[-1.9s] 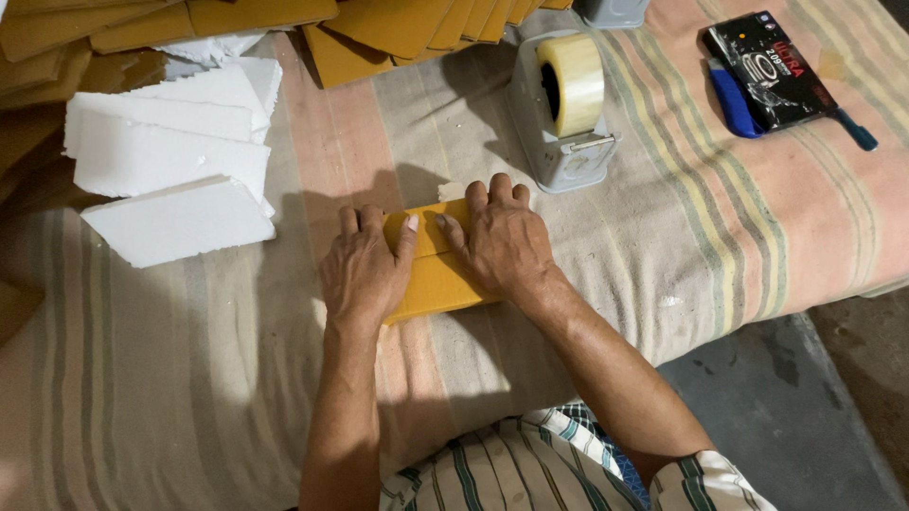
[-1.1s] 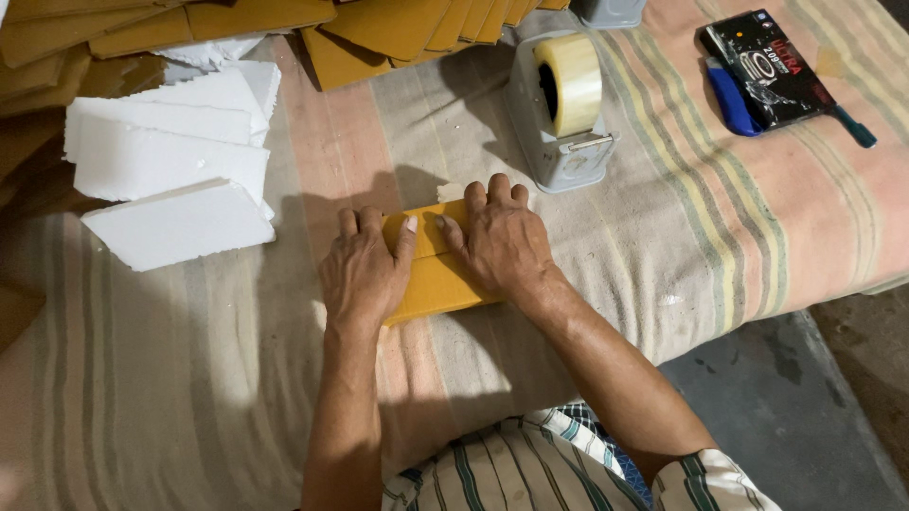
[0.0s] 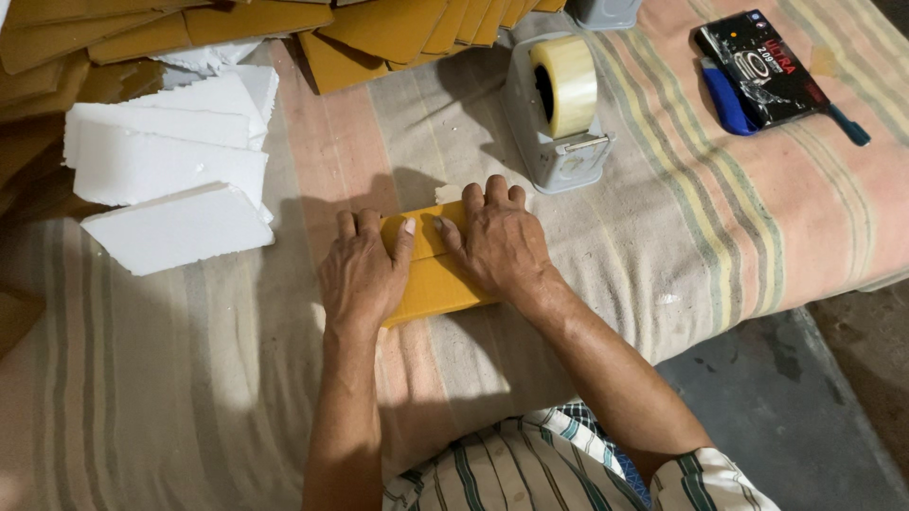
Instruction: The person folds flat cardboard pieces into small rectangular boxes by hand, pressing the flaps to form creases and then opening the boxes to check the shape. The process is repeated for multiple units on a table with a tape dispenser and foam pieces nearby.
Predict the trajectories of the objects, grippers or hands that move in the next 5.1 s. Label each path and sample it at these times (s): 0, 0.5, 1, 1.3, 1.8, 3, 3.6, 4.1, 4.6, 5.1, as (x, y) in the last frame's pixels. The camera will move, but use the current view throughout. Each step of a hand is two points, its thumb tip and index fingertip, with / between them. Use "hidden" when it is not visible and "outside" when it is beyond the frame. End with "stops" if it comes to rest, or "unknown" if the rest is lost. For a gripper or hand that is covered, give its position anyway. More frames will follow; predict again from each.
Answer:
left hand: (407, 225)/(373, 223) (409, 225)/(374, 223) (402, 213)/(370, 210) (389, 210)/(368, 206) (467, 218)/(449, 203) (380, 191)/(378, 211) (391, 194)/(384, 215) (399, 203)/(388, 198) (423, 322)/(379, 255) (416, 313)/(392, 292)
right hand: (439, 223)/(479, 202) (439, 224)/(481, 203) (432, 220)/(462, 189) (413, 236)/(425, 185) (488, 215)/(527, 169) (404, 204)/(437, 211) (431, 194)/(455, 196) (418, 336)/(428, 215) (471, 306)/(464, 203) (485, 295)/(467, 202)

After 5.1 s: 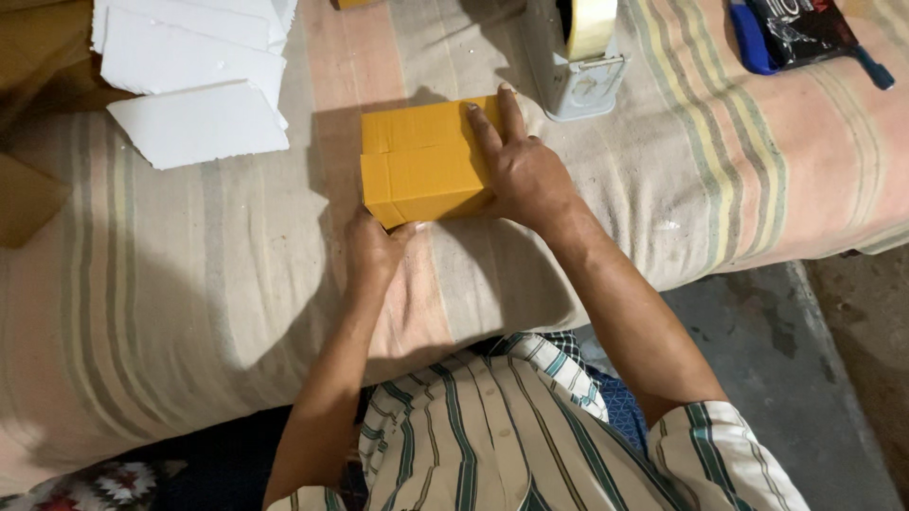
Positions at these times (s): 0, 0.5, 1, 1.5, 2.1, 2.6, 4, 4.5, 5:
small yellow-brown cardboard box: (436, 160) (442, 157) (447, 155) (445, 155) (449, 174) (436, 166) stops
left hand: (419, 220)/(398, 198) (439, 132)/(415, 90) (444, 111)/(400, 109) (411, 110)/(390, 107) (408, 134)/(385, 130) (404, 99)/(398, 124) (414, 93)/(406, 133) stops
right hand: (486, 204)/(475, 103) (496, 214)/(477, 109) (481, 214)/(529, 119) (504, 126)/(494, 88) (427, 134)/(477, 136) (439, 115)/(462, 114) (434, 109)/(457, 123) stops

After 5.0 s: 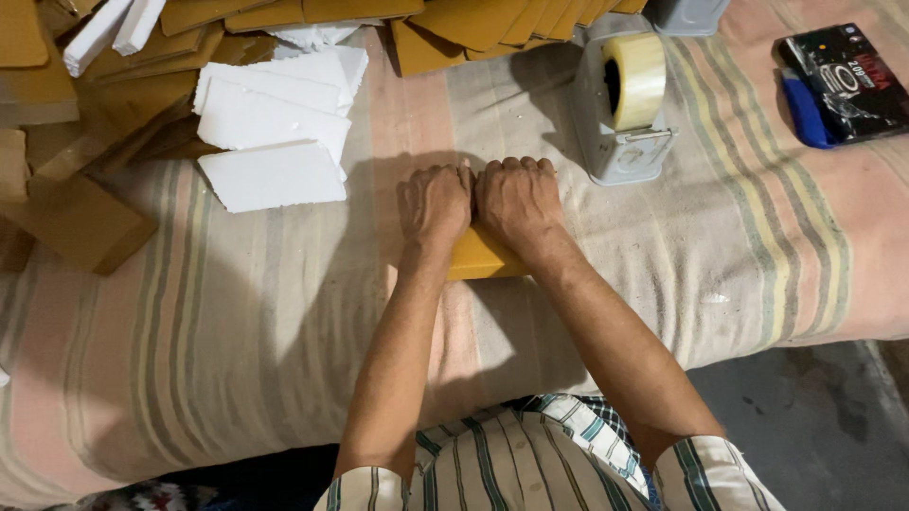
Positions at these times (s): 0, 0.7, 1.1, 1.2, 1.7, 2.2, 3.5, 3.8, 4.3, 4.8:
left hand: (465, 163)/(455, 189) (464, 165)/(455, 195) (465, 163)/(454, 186) (465, 164)/(455, 188) (461, 166)/(447, 200) (461, 164)/(449, 191) (466, 165)/(455, 191) (465, 165)/(455, 194) (467, 164)/(450, 184) (455, 181)/(435, 179)
right hand: (482, 180)/(500, 187) (484, 179)/(503, 192) (485, 176)/(507, 185) (485, 176)/(509, 184) (481, 176)/(513, 188) (483, 174)/(512, 189) (491, 180)/(513, 191) (492, 177)/(515, 195) (508, 172)/(520, 170) (496, 191)/(515, 151)

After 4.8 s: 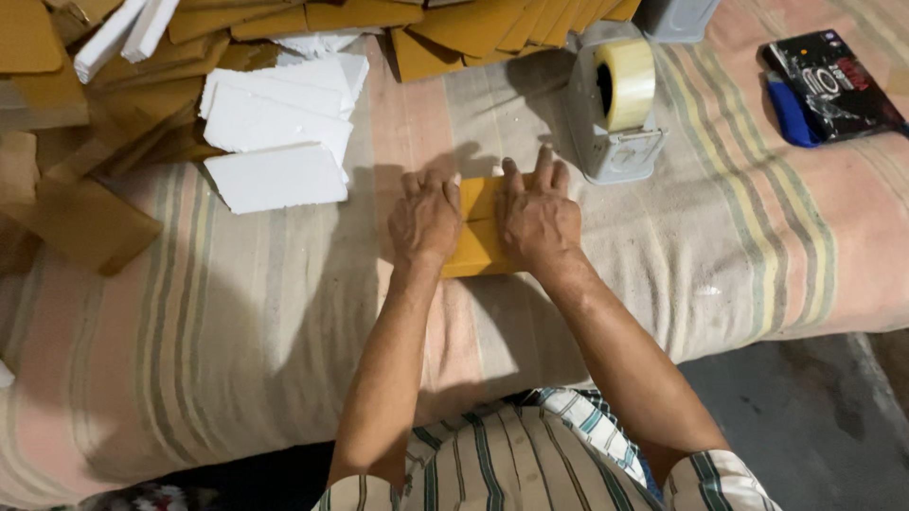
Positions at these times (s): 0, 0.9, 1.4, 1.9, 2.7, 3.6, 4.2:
left hand: (455, 180)/(435, 178) (477, 183)/(434, 173) (462, 181)/(437, 178) stops
right hand: (495, 188)/(512, 151) (486, 190)/(523, 179) (490, 183)/(521, 179) (489, 180)/(522, 178) (503, 180)/(520, 176) (475, 192)/(488, 186) (479, 186)/(504, 182)

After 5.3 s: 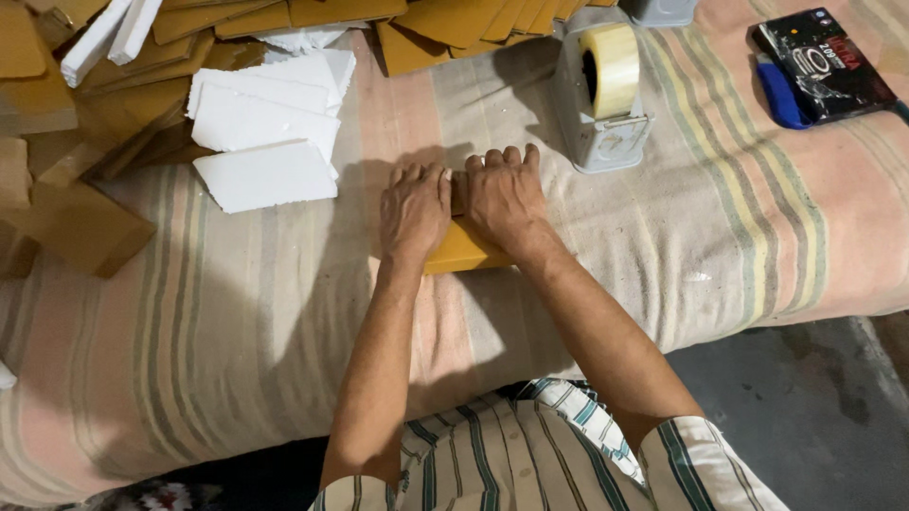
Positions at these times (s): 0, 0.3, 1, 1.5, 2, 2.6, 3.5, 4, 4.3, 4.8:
right hand: (465, 176)/(481, 169) (485, 171)/(497, 168) (467, 173)/(493, 175) (466, 181)/(472, 174) (464, 176)/(482, 173) (474, 175)/(485, 174) (466, 179)/(474, 173) (455, 190)/(470, 176) (485, 171)/(496, 169) (471, 169)/(494, 176)

